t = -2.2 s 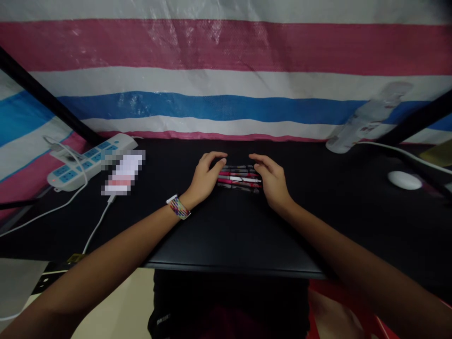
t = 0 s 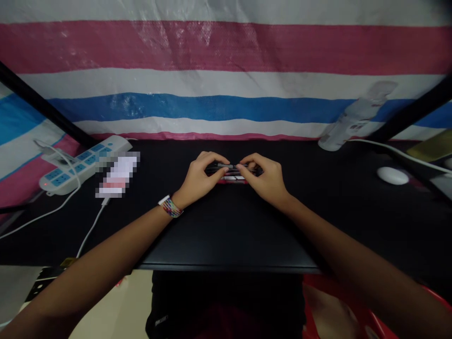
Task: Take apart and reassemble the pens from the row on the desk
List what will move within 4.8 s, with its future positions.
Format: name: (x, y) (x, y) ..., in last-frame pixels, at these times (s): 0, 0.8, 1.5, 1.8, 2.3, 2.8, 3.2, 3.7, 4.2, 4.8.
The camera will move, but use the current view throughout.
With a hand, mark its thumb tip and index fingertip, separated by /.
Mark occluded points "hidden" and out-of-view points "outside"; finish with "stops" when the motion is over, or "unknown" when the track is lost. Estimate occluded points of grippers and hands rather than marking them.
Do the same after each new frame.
black gel pen with clear barrel: (230, 169) (232, 158) stops
left hand: (228, 167)/(229, 165) (220, 159)/(220, 158) (217, 155)/(220, 152) (217, 154)/(218, 158) (217, 155)/(217, 161) stops
right hand: (239, 166)/(242, 167) (249, 155)/(247, 153) (245, 157)/(243, 152) (247, 155)/(244, 152) (247, 155)/(244, 152) (248, 154)/(247, 152) stops

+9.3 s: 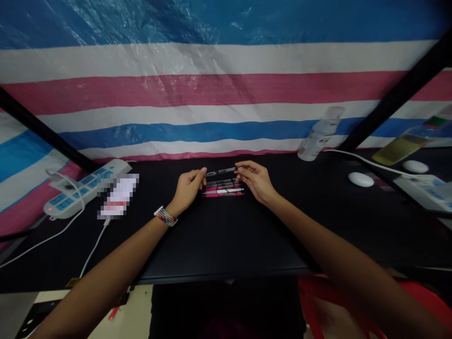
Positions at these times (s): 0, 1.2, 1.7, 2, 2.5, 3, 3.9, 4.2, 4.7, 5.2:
left hand: (206, 167)/(204, 185) (205, 169)/(203, 179) (205, 173)/(205, 168) (205, 171)/(205, 169) (207, 168)/(204, 174) (208, 172)/(204, 168) (203, 171)/(197, 165) (202, 170)/(197, 165) (200, 167)/(195, 161) (203, 166)/(203, 169)

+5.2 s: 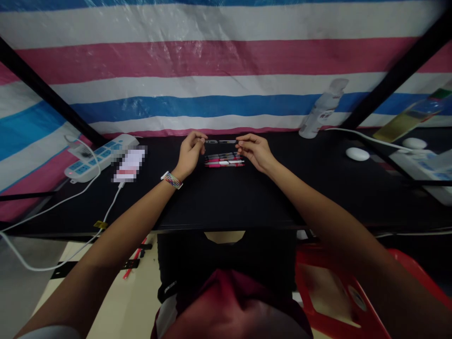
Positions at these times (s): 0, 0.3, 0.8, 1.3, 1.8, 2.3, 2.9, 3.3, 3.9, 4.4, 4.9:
left hand: (206, 136)/(207, 140) (204, 138)/(205, 139) (208, 145)/(208, 140) (213, 139)/(209, 151) (213, 142)/(210, 138) (209, 137)/(212, 146) (212, 140)/(211, 152) (217, 147)/(215, 146) (214, 144)/(215, 142) stops
right hand: (236, 142)/(238, 140) (235, 144)/(237, 141) (234, 144)/(235, 141) (235, 141)/(236, 141) (237, 138)/(239, 140) (237, 138)/(239, 140) (237, 139)/(238, 140) (239, 139)/(241, 141) (245, 134)/(235, 136) (240, 138)/(237, 138) (245, 140)/(236, 136)

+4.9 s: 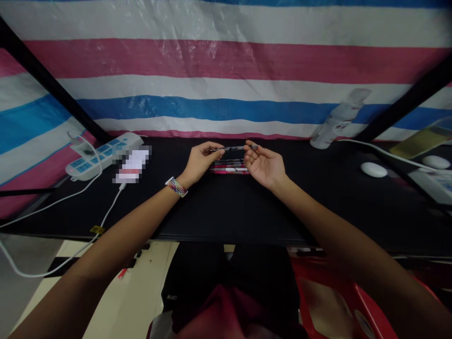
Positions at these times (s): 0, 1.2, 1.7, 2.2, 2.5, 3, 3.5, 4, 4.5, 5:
black gel pen with clear barrel: (234, 149) (240, 148) (237, 149) (237, 150) (233, 150) (230, 158) (231, 159) (233, 166) stops
left hand: (224, 151)/(223, 147) (226, 153)/(225, 150) (226, 153)/(225, 150) (226, 153)/(225, 150) (224, 151)/(222, 148) (218, 156)/(222, 155) (216, 156)/(221, 156) (222, 146)/(225, 144) (222, 150)/(226, 154) (220, 152)/(224, 156)
right hand: (255, 147)/(246, 142) (261, 142)/(246, 139) (257, 144)/(248, 138) (258, 144)/(247, 140) (250, 144)/(245, 143) (245, 157)/(237, 156) (245, 160)/(237, 156) (243, 151)/(237, 145) (246, 156)/(240, 151) (234, 170)/(231, 173)

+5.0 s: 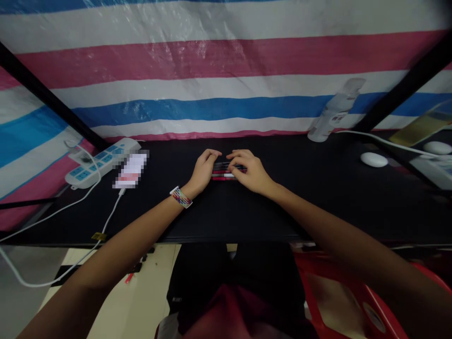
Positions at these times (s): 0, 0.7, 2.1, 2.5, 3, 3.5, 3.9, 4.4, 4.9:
red gel pen: (229, 179) (228, 186) (231, 156) (229, 156) (231, 152) (229, 149) (229, 147) (230, 144) (230, 143)
left hand: (216, 152)/(221, 155) (217, 149)/(221, 155) (219, 150)/(220, 153) (217, 150)/(218, 154) (218, 144)/(217, 156) (219, 149)/(215, 143) (209, 138)/(208, 156) (207, 144)/(206, 141) (206, 144)/(206, 141)
right hand: (232, 168)/(229, 172) (224, 187)/(221, 186) (243, 148)/(240, 151) (236, 149)/(238, 149) (241, 145)/(244, 146) (243, 146)/(244, 144) (247, 144)/(249, 143) (255, 142)/(255, 140) (256, 141)/(255, 140)

